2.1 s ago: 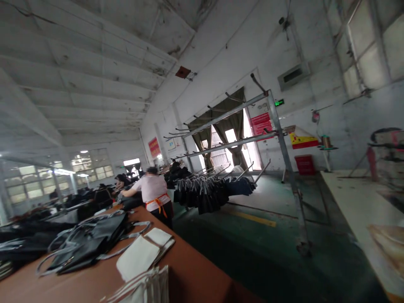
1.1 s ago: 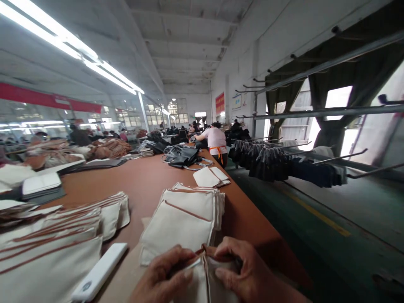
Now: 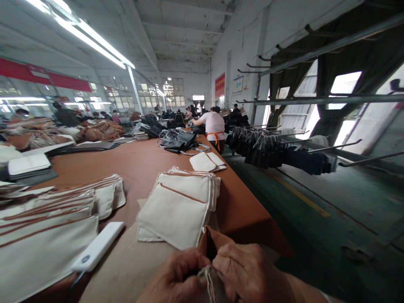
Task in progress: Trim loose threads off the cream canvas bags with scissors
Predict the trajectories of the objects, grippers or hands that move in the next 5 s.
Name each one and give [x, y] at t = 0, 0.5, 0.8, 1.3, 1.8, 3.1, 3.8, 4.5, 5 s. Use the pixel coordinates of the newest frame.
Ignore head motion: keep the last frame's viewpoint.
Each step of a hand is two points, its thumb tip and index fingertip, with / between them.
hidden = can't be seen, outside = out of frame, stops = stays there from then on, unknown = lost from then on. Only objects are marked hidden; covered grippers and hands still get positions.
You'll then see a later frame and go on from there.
cream canvas bag with brown trim: [211, 279] [226, 286] [223, 282] [217, 276] [226, 286] [216, 287] [224, 297] [231, 294] [242, 282]
small dark thread scissors: hidden [235, 245] [233, 235] [226, 244] [229, 241] [236, 244] [240, 248] [243, 252] [248, 226]
left hand: [220, 276]/[208, 290] [225, 280]/[215, 295] [218, 278]/[213, 284] [219, 269]/[214, 278] [219, 270]/[212, 282] [211, 253]/[209, 269] [230, 274]/[220, 300] [213, 250]/[208, 286] [226, 242]/[223, 262]
right hand: [221, 278]/[218, 283] [230, 265]/[227, 270] [229, 263]/[226, 265] [216, 279]/[222, 265] [220, 273]/[220, 267] [223, 271]/[224, 271] [240, 294]/[227, 290] [228, 275]/[238, 281] [236, 263]/[222, 221]

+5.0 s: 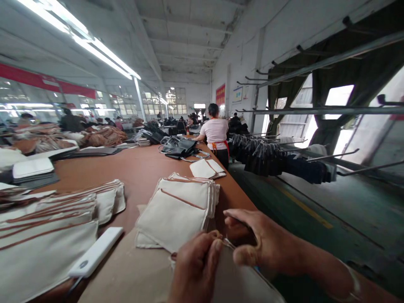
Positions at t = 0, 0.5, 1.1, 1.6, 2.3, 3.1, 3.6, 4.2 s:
cream canvas bag with brown trim: [237, 279] [247, 268] [214, 289] [227, 285] [226, 289] [229, 287] [221, 286] [239, 287]
small dark thread scissors: [243, 227] [265, 217] [223, 256] [240, 244] [236, 245] [236, 247] [254, 289] [255, 245]
left hand: [223, 242]/[220, 262] [200, 292]/[197, 291] [225, 259]/[212, 281] [212, 284]/[210, 278] [229, 277]/[220, 278] [230, 268]/[226, 279] [226, 257]/[232, 281] [231, 264]/[224, 281]
right hand: [231, 261]/[220, 223] [252, 237]/[253, 243] outside/[216, 279] [235, 274]/[242, 267] [228, 280]/[230, 270] [230, 269]/[231, 269] [238, 282]/[241, 289] [239, 257]/[233, 259]

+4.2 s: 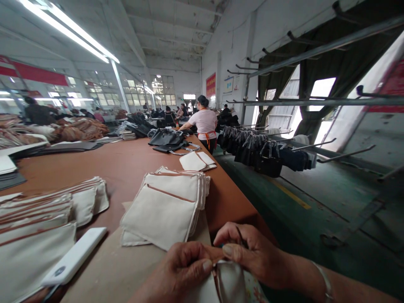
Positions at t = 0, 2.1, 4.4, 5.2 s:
cream canvas bag with brown trim: [224, 284] [176, 155] [187, 162] [187, 162]
cream canvas bag with brown trim: [161, 210] [161, 210] [194, 274] [204, 283]
small dark thread scissors: [242, 239] hidden [209, 233] [216, 238]
left hand: [216, 262]/[210, 278] [166, 213]/[166, 203] unknown
right hand: [225, 254]/[219, 255] [194, 140]/[196, 146] [199, 299]/[194, 258] [201, 267]/[206, 267]

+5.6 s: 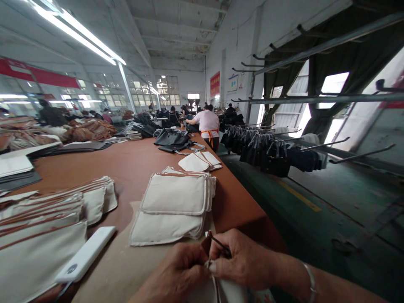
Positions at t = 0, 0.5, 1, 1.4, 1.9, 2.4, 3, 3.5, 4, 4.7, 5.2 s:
cream canvas bag with brown trim: [218, 289] [215, 286] [212, 291] [219, 300] [234, 300] [217, 302] [230, 289] [229, 296] [215, 274] [222, 301] outside
small dark thread scissors: [222, 247] [226, 246] [237, 254] [248, 301] [239, 248] [239, 249] [250, 234] [218, 247] [250, 209] [238, 244] [234, 248]
left hand: [208, 274]/[208, 279] [206, 264]/[207, 275] [204, 258]/[208, 272] [231, 270]/outside [224, 279]/[213, 295] [201, 248]/[206, 288] outside/[208, 301] [230, 275]/[211, 285] [183, 290]/[187, 285] [218, 287]/[213, 283] [221, 276]/[215, 283]
right hand: [213, 275]/[217, 268] [215, 264]/[219, 268] [222, 270]/[221, 276] [226, 289]/[223, 289] [224, 269]/[237, 278] [225, 288]/[231, 290] [233, 269]/[241, 273] [214, 291]/[203, 261] [238, 232]/[243, 232] [223, 280]/[226, 269] [223, 286]/[227, 271]

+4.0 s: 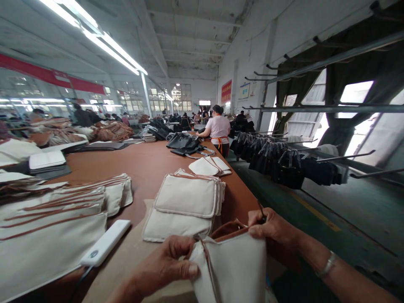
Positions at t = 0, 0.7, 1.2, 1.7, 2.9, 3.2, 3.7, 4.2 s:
cream canvas bag with brown trim: [230, 266] [232, 289] [237, 294] [229, 290] [247, 293] [246, 298] [249, 282] [283, 226]
small dark thread scissors: [263, 214] [251, 244] [247, 247] [259, 259] [258, 248] [264, 256] [260, 242] [269, 190]
left hand: [200, 278]/[201, 276] [233, 279]/[226, 277] [234, 272]/[227, 279] [228, 264]/[225, 272] [249, 271]/[229, 284] [245, 278]/[227, 284] [251, 258]/[232, 274] [207, 216]/[209, 215]
right hand: [249, 235]/[254, 236] [237, 274]/[239, 266] [237, 280]/[239, 269] [239, 274]/[241, 278] [245, 273]/[259, 282] [247, 278]/[257, 285] [250, 256]/[244, 253] [267, 201]/[266, 207]

